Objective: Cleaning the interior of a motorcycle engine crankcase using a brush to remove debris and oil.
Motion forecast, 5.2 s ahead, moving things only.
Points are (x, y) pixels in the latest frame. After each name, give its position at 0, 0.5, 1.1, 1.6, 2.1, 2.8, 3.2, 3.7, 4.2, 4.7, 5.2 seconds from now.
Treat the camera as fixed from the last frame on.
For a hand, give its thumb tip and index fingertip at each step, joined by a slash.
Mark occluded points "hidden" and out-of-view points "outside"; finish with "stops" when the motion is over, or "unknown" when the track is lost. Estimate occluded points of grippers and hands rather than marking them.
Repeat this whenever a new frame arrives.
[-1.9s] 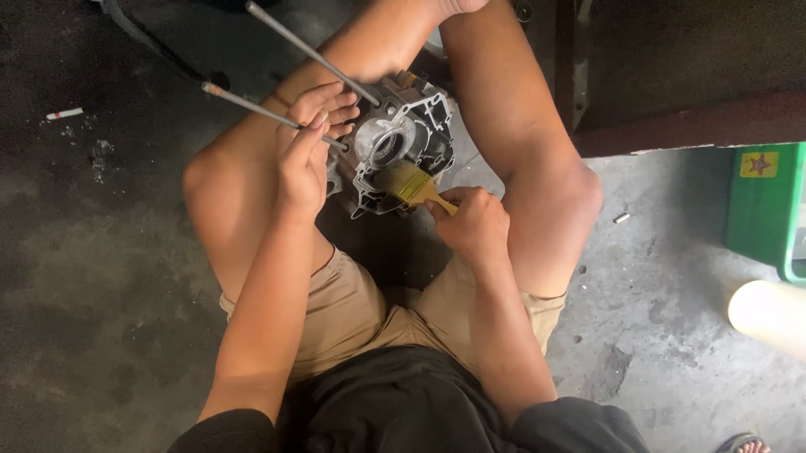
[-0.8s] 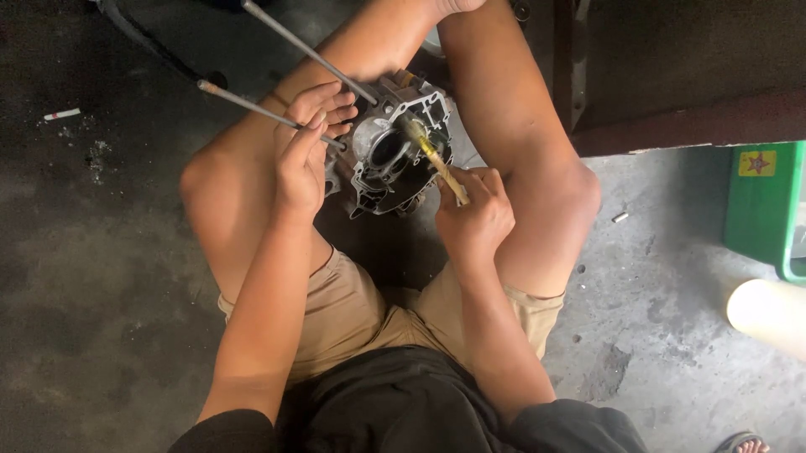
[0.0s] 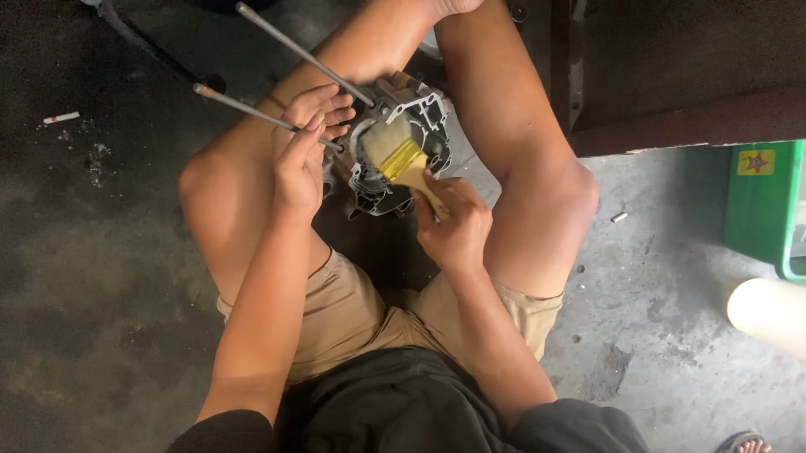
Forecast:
yellow paintbrush with wooden handle: (404, 164) (399, 173) (395, 199) (405, 192) (422, 177) (438, 151) (427, 152) (400, 173) (394, 188) (399, 198) (409, 189)
right hand: (418, 189)/(424, 173) (415, 203)/(420, 182) (422, 216)/(418, 206) (427, 209)/(438, 202) (443, 201)/(455, 189) (454, 181)/(464, 176) (448, 187)/(453, 170) (419, 199)/(424, 186) (414, 217)/(419, 198) (424, 218)/(419, 200) (429, 209)/(445, 201)

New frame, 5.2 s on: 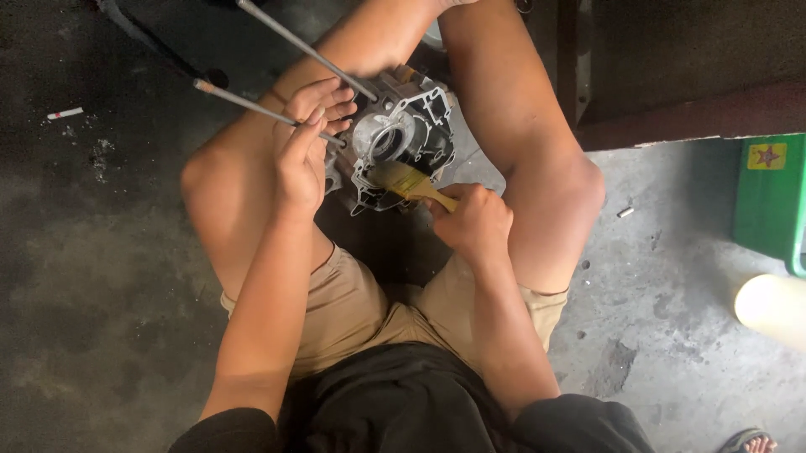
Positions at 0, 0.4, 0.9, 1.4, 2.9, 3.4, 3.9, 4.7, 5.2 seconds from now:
yellow paintbrush with wooden handle: (412, 185) (435, 163) (430, 150) (397, 166) (428, 160) (440, 150) (468, 143) (421, 168) (373, 180)
right hand: (432, 205)/(448, 197) (450, 189)/(461, 176) (448, 180)/(453, 168) (427, 189)/(427, 193) (445, 181)/(454, 183) (453, 179)/(457, 183) (468, 175)/(473, 177) (421, 196)/(427, 203) (391, 207)/(395, 213)

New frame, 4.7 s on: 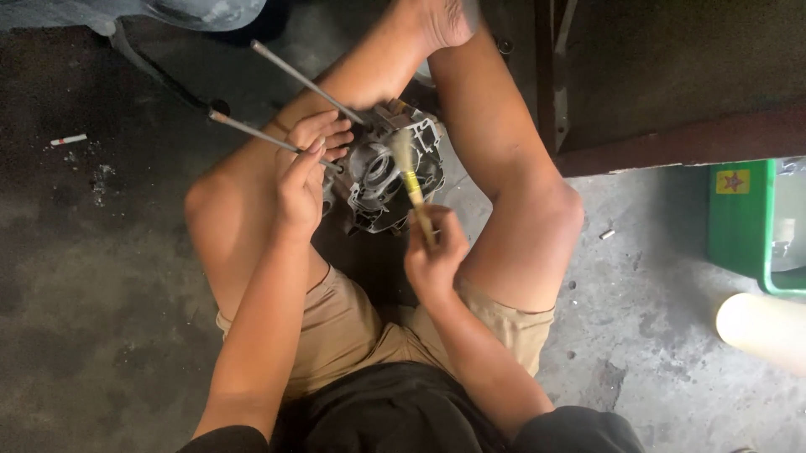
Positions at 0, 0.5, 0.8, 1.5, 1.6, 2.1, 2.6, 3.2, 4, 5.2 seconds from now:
yellow paintbrush with wooden handle: (413, 189) (368, 200) (374, 203) (407, 183) (406, 186) (378, 186) (389, 180) (393, 179) (397, 194) (385, 180)
right hand: (413, 215)/(420, 221) (385, 225)/(390, 230) (391, 222)/(399, 216) (423, 201)/(431, 203) (419, 206)/(426, 209) (394, 210)/(399, 203) (405, 199)/(412, 192) (410, 200)/(418, 192) (417, 207)/(414, 205) (402, 191)/(397, 199)

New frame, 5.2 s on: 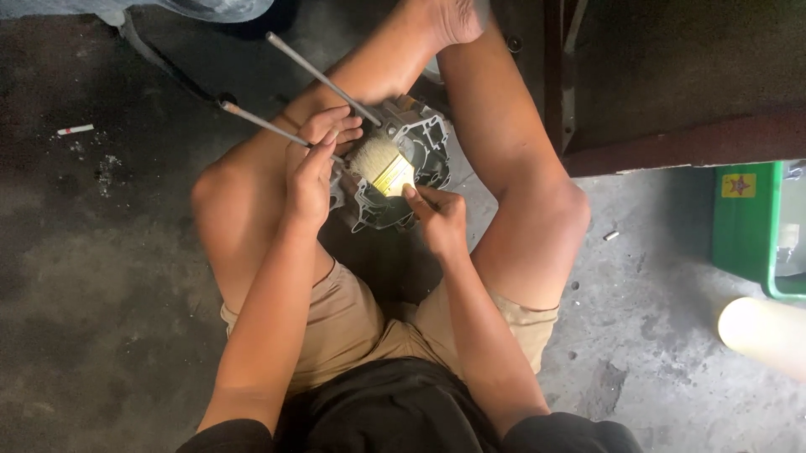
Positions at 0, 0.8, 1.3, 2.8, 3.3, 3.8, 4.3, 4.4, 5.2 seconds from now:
yellow paintbrush with wooden handle: (394, 176) (388, 167) (386, 159) (387, 168) (386, 163) (391, 161) stops
left hand: (333, 133)/(348, 107) (323, 133)/(351, 104) (339, 137)/(359, 111) (337, 141)/(358, 108) (361, 150)/(360, 111) (368, 148)/(363, 113) stops
right hand: (411, 188)/(407, 195) (406, 185)/(404, 182) (402, 175)/(402, 174) (405, 179)/(397, 179) (406, 175)/(398, 178) (412, 173)/(413, 170) (411, 178)/(415, 172) (410, 178)/(410, 171) (414, 180)/(415, 175)

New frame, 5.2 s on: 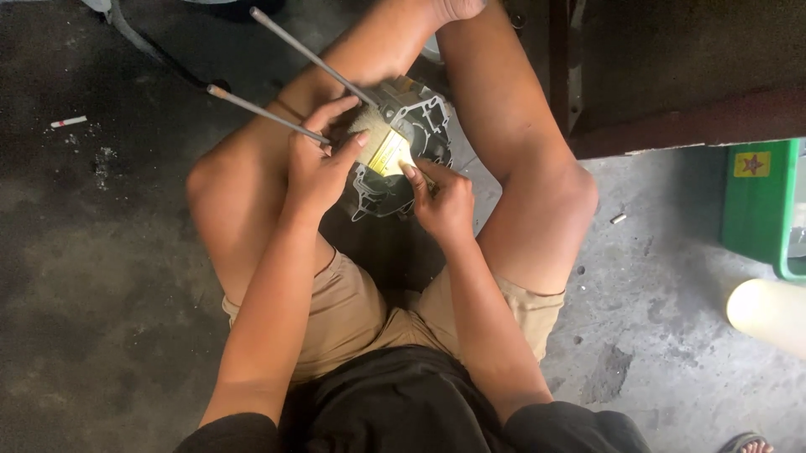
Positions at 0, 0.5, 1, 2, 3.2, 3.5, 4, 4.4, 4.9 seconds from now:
yellow paintbrush with wooden handle: (390, 154) (390, 159) (395, 165) (418, 155) (428, 152) (418, 158) (400, 186) (419, 166) (405, 173)
left hand: (368, 137)/(360, 103) (364, 129)/(362, 106) (358, 127)/(358, 106) stops
right hand: (410, 169)/(411, 164) (411, 171)/(408, 171) (417, 179)/(412, 181) (443, 170)/(437, 171) (455, 171)/(452, 173) (440, 176)/(432, 179) (421, 199)/(427, 194) (437, 182)/(441, 181) (430, 182)/(425, 207)

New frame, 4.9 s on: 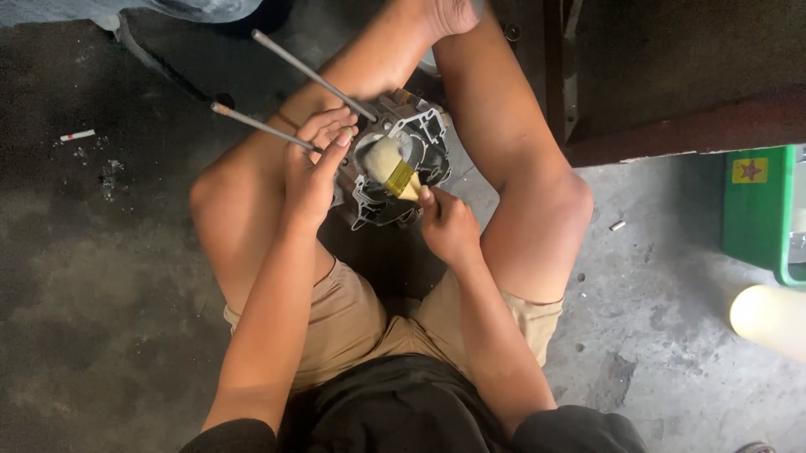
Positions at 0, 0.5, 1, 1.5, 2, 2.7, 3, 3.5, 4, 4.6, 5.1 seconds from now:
yellow paintbrush with wooden handle: (402, 179) (415, 177) (421, 181) (411, 198) (402, 200) (424, 163) (402, 187) (424, 162) (405, 170) (406, 176) (407, 177)
right hand: (426, 187)/(422, 213) (439, 187)/(420, 214) (431, 202)/(435, 190) (429, 210)/(430, 207) (422, 219)/(421, 202) (438, 187)/(443, 172) (422, 204)/(422, 188) (441, 187)/(445, 174) (423, 188)/(428, 176) stops

